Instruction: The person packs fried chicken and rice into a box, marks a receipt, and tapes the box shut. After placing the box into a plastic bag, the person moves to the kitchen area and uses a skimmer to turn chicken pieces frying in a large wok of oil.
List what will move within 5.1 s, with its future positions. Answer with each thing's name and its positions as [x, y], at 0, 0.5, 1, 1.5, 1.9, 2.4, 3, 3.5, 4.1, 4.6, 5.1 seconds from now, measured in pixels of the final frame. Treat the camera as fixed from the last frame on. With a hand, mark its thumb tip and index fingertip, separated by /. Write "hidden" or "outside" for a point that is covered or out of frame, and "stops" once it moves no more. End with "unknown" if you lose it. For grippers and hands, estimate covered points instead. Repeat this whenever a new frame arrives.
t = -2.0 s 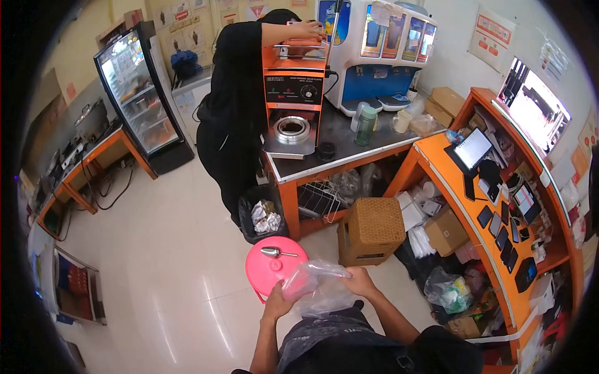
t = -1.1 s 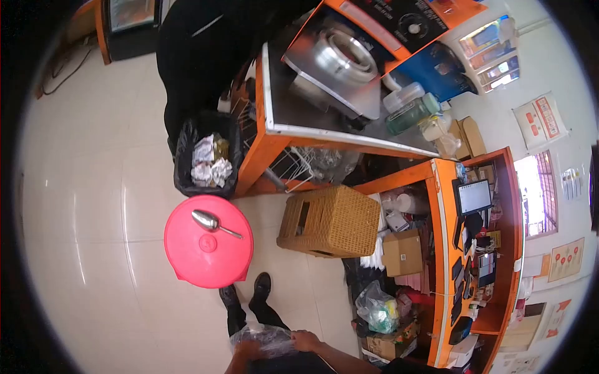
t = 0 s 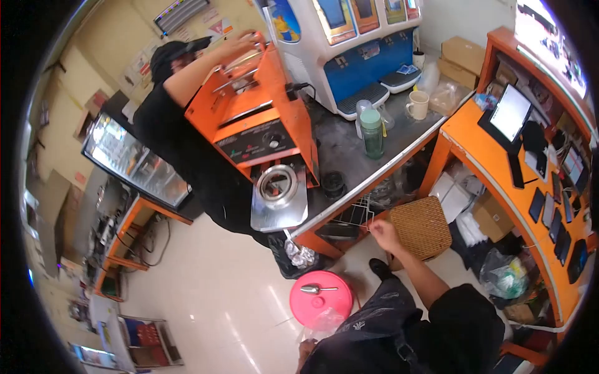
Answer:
clear plastic bag: [321, 326] [343, 235] [338, 276] [335, 302] [338, 321] [339, 338] [343, 339] [360, 341] [357, 338] [351, 336] [346, 336]
left hand: [321, 338]/[319, 336] [255, 49]/[258, 33] [252, 51]/[260, 43] [311, 299]/[308, 297] [336, 336]/[338, 336] [338, 355]/[341, 354] [345, 352]/[348, 352] [366, 353]/[368, 354] [363, 345]/[365, 346] [356, 344]/[360, 346] [343, 346]/[345, 348]
right hand: [371, 228]/[370, 227] [325, 112]/[322, 113] [297, 96]/[292, 100] [310, 97]/[304, 106] [356, 199]/[353, 204] [381, 320]/[386, 317] [288, 223]/[281, 209] [277, 228]/[275, 203] [281, 232]/[276, 202] [284, 226]/[278, 201] [281, 227]/[276, 200]

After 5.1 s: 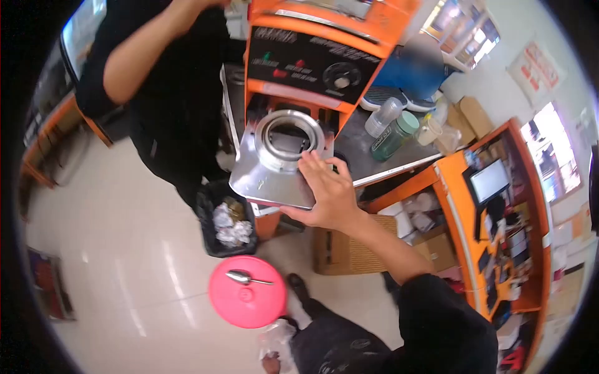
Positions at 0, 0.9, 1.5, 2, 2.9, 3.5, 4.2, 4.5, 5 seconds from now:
clear plastic bag: [276, 340] [265, 353] [261, 363] outside [184, 350] [130, 310] [168, 352] [168, 349] [128, 334]
left hand: [274, 351]/[275, 353] [267, 367]/[265, 365] outside outside [187, 363]/[187, 360] [143, 330]/[145, 331] [163, 355]/[165, 354] [164, 351]/[165, 350] [118, 335]/[119, 333]
right hand: [289, 204]/[305, 162] [349, 74]/[340, 96] [327, 94]/[310, 110] [229, 263]/[238, 259] [211, 181]/[247, 148] [222, 105]/[286, 90] [237, 93]/[295, 77] [212, 116]/[256, 100] [140, 326]/[150, 324]

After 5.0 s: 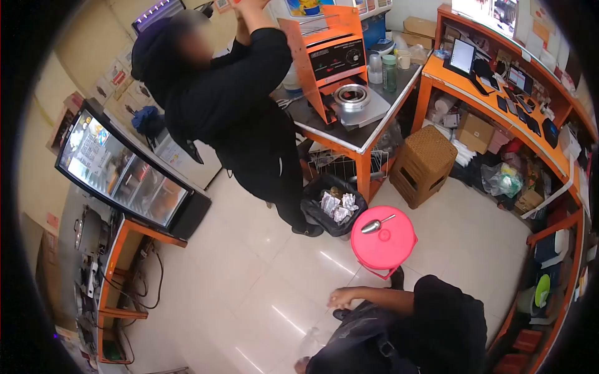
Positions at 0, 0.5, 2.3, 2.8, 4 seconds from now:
clear plastic bag: [312, 344] [269, 317] [213, 232] [261, 340] hidden
left hand: [302, 352]/[302, 351] [262, 323]/[265, 326] [205, 244]/[213, 240] [222, 340]/[230, 337] unknown
right hand: [327, 305]/[332, 303] [353, 289]/[361, 284] [201, 257]/[209, 260] [287, 339]/[292, 348] unknown

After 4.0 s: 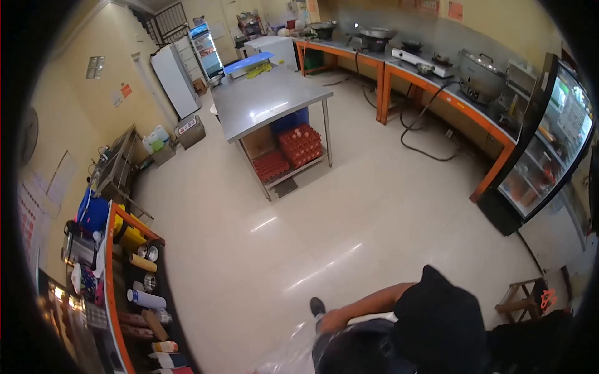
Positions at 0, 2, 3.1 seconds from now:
clear plastic bag: hidden [326, 92] [300, 64]

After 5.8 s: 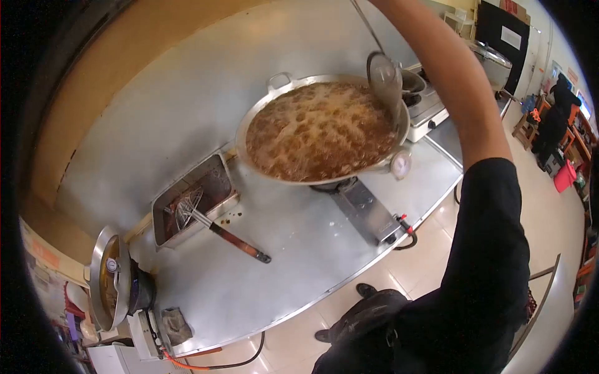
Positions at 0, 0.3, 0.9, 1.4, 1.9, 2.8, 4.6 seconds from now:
clear plastic bag: hidden hidden [359, 345] [387, 323] [385, 326] [385, 335] [365, 229]
wire-handled mesh skimmer: hidden hidden [389, 95] [356, 97] [362, 90] [349, 56] [383, 102]

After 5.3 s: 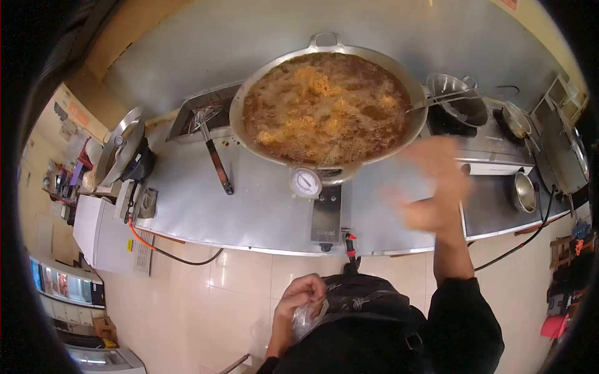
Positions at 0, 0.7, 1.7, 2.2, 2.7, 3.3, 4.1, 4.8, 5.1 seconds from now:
clear plastic bag: [307, 320] [218, 336] [218, 314] [247, 342] [261, 357] [255, 343] [257, 342] stops
dial probe thermometer: [305, 183] [304, 180] [98, 339] [226, 210] [228, 220] stops
left hand: [303, 296]/[317, 294] [230, 322]/[241, 323] [236, 297]/[239, 298] [251, 324]/[251, 327] [265, 334]/[266, 336] [259, 324]/[261, 328] stops
right hand: [411, 179]/[425, 150] [304, 191]/[304, 174] unknown

